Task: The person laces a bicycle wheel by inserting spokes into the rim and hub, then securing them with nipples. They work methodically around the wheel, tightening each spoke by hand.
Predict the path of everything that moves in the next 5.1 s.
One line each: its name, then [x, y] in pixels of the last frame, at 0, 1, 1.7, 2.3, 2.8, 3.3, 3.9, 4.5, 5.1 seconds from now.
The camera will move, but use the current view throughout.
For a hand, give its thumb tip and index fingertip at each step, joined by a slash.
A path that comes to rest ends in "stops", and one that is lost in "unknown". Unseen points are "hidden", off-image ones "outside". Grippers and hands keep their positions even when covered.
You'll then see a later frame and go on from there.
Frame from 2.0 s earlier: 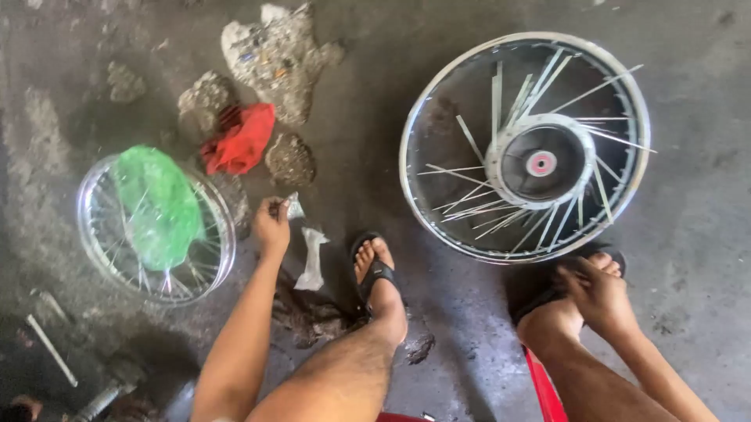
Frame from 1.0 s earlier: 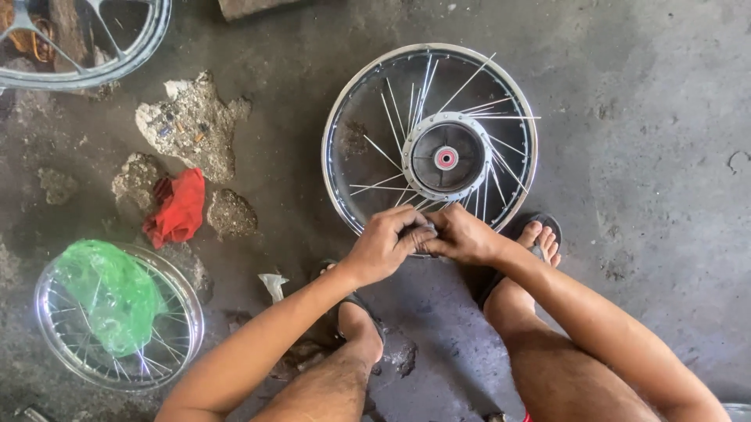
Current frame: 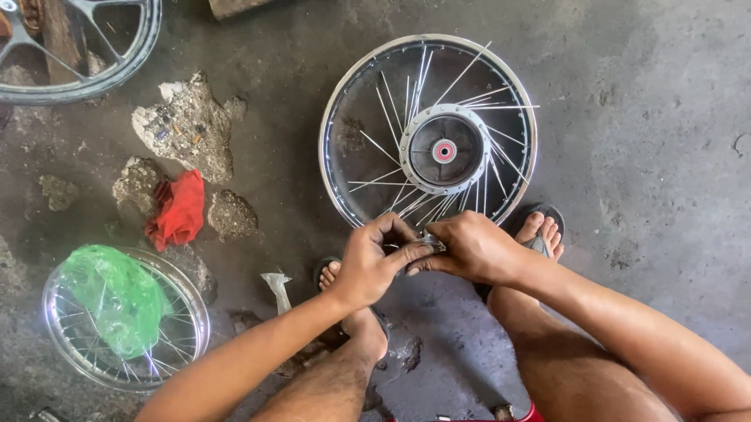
small clear plastic bag: [432, 241] [604, 152] [599, 140] [617, 129] [642, 129] [551, 120] stops
bunch of silver spoke nipples: hidden hidden [578, 148] [521, 150] stops
left hand: [430, 245]/[415, 242] [402, 303]/[391, 299] [370, 272]/[367, 268] [343, 263]/[339, 260] [321, 265]/[315, 269] [326, 294]/[319, 296] [324, 270]/[306, 268] [284, 211]/[283, 209] [324, 172]/[318, 160]
right hand: [418, 271]/[442, 252] [573, 161]/[605, 174] [582, 155]/[594, 146] [594, 136]/[603, 136] [627, 128]/[629, 144] [527, 262]/[530, 268] [480, 241]/[502, 209] [544, 267]/[544, 268] [496, 211]/[512, 201]

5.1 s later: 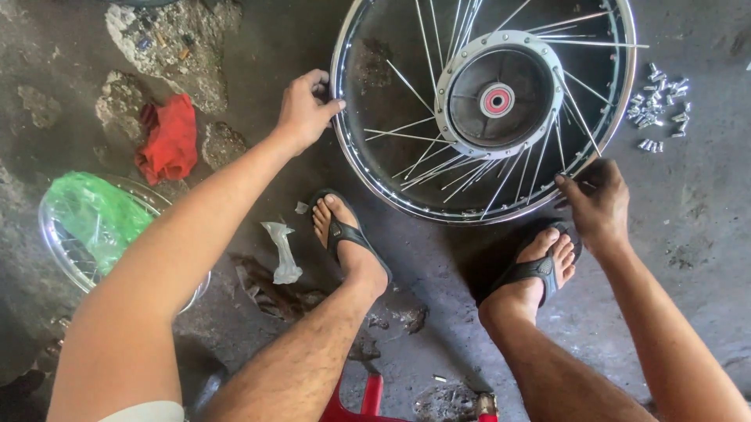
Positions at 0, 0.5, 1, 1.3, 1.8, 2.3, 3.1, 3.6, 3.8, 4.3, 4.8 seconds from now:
left hand: [344, 104]/[337, 87] [347, 102]/[341, 81] [349, 102]/[345, 82] [349, 98]/[343, 81] [353, 100]/[349, 79] [367, 130]/[377, 119] [456, 202]/[455, 199] [442, 173]/[446, 162] [443, 172]/[446, 160] [461, 187]/[459, 176] [451, 181]/[451, 177]
right hand: [558, 178]/[582, 168] [564, 188]/[584, 183] [572, 191]/[580, 180] [571, 190]/[579, 181] [579, 178]/[588, 171] [578, 203]/[578, 201] [481, 205]/[483, 185] [494, 183]/[485, 193] [498, 182]/[495, 188] [457, 198]/[454, 205] [488, 167]/[487, 161]

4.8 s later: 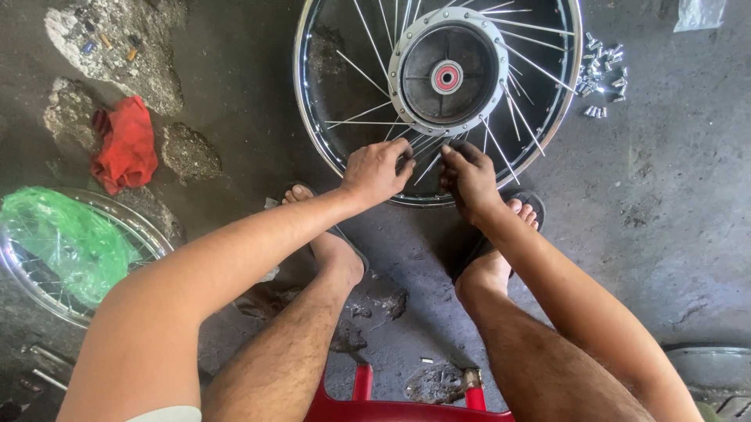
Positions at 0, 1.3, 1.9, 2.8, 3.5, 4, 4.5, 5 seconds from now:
left hand: [410, 162]/[410, 159] [412, 168]/[409, 163] [411, 182]/[412, 175] [405, 158]/[405, 141] [420, 163]/[420, 163] [392, 152]/[386, 135] [410, 169]/[406, 165] [415, 172]/[414, 173]
right hand: [444, 146]/[444, 142] [451, 180]/[447, 174] [452, 176]/[453, 170] [497, 166]/[502, 151] [419, 182]/[421, 162] [475, 164]/[484, 162] [483, 160]/[488, 150] [473, 110]/[492, 110]

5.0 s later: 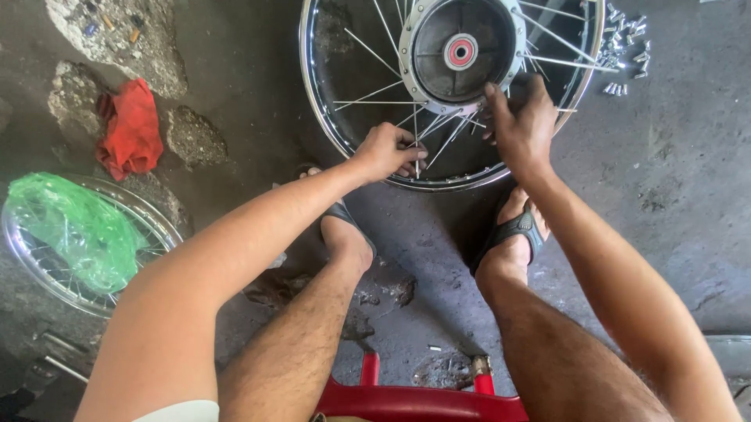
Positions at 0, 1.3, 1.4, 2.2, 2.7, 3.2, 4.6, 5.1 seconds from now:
thin silver spoke: [415, 141] [443, 138] [442, 139] [436, 136] [441, 137] stops
left hand: [426, 154]/[425, 155] [446, 161]/[445, 164] [447, 160]/[444, 166] [446, 161]/[443, 159] [452, 164]/[452, 171] [452, 166]/[455, 167] [462, 171]/[450, 162] [458, 171]/[446, 162]
right hand: [489, 85]/[508, 86] [634, 101]/[633, 89] [636, 98]/[636, 92] [446, 182]/[454, 179] [452, 182]/[461, 181] [459, 183]/[468, 180] stops

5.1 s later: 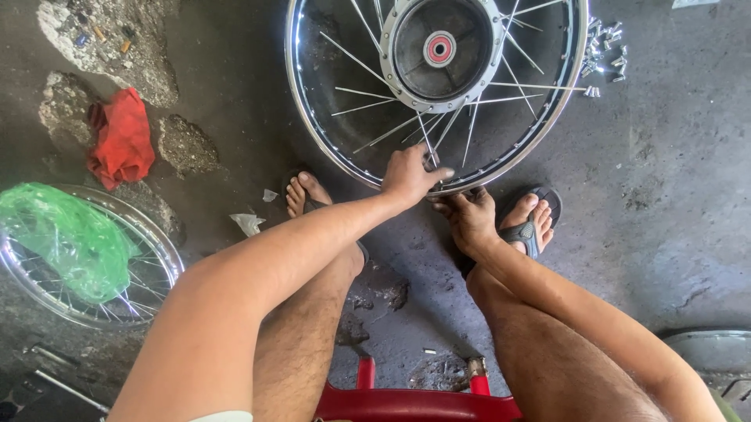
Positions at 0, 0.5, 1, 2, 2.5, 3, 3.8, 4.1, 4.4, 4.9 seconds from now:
chrome wheel rim: [437, 45] [434, 45] [438, 43] [445, 46] [445, 46] [453, 45] stops
thin silver spoke: [426, 140] [428, 141] [456, 148] stops
right hand: [446, 186]/[458, 180] [444, 186]/[455, 180] [450, 186]/[459, 180] [625, 82]/[628, 82] [474, 205]/[529, 197] [419, 197]/[423, 195] [426, 189]/[434, 187] [427, 189]/[432, 186] [428, 189]/[436, 184] [430, 197]/[446, 186]

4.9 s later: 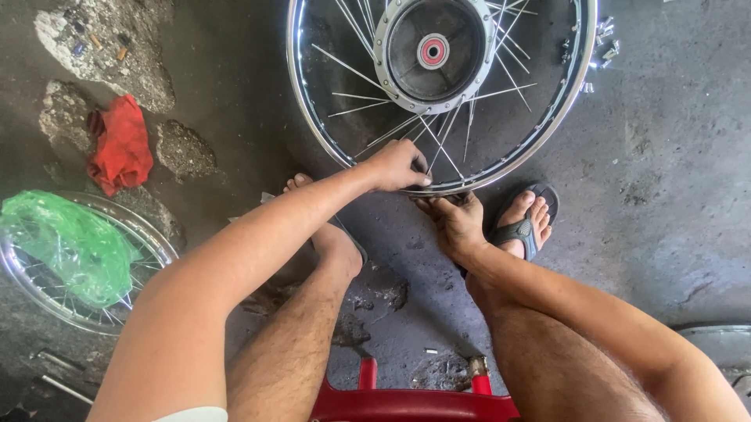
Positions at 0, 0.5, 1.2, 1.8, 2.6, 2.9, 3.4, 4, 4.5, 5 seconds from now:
left hand: [433, 179]/[430, 171] [443, 170]/[429, 175] [434, 181]/[430, 174] [438, 179]/[431, 172] [435, 176]/[432, 169] [440, 180]/[429, 174] [439, 179]/[427, 172] [399, 143]/[400, 130] [389, 123]/[396, 122] [381, 96]/[380, 102]
right hand: [426, 196]/[441, 184] [438, 185]/[447, 184] [438, 183]/[446, 183] [441, 182]/[450, 182] [442, 183]/[450, 183] [441, 182]/[450, 182] [441, 180]/[448, 182] [439, 178]/[442, 180] [412, 148]/[410, 156] [409, 154]/[407, 164]

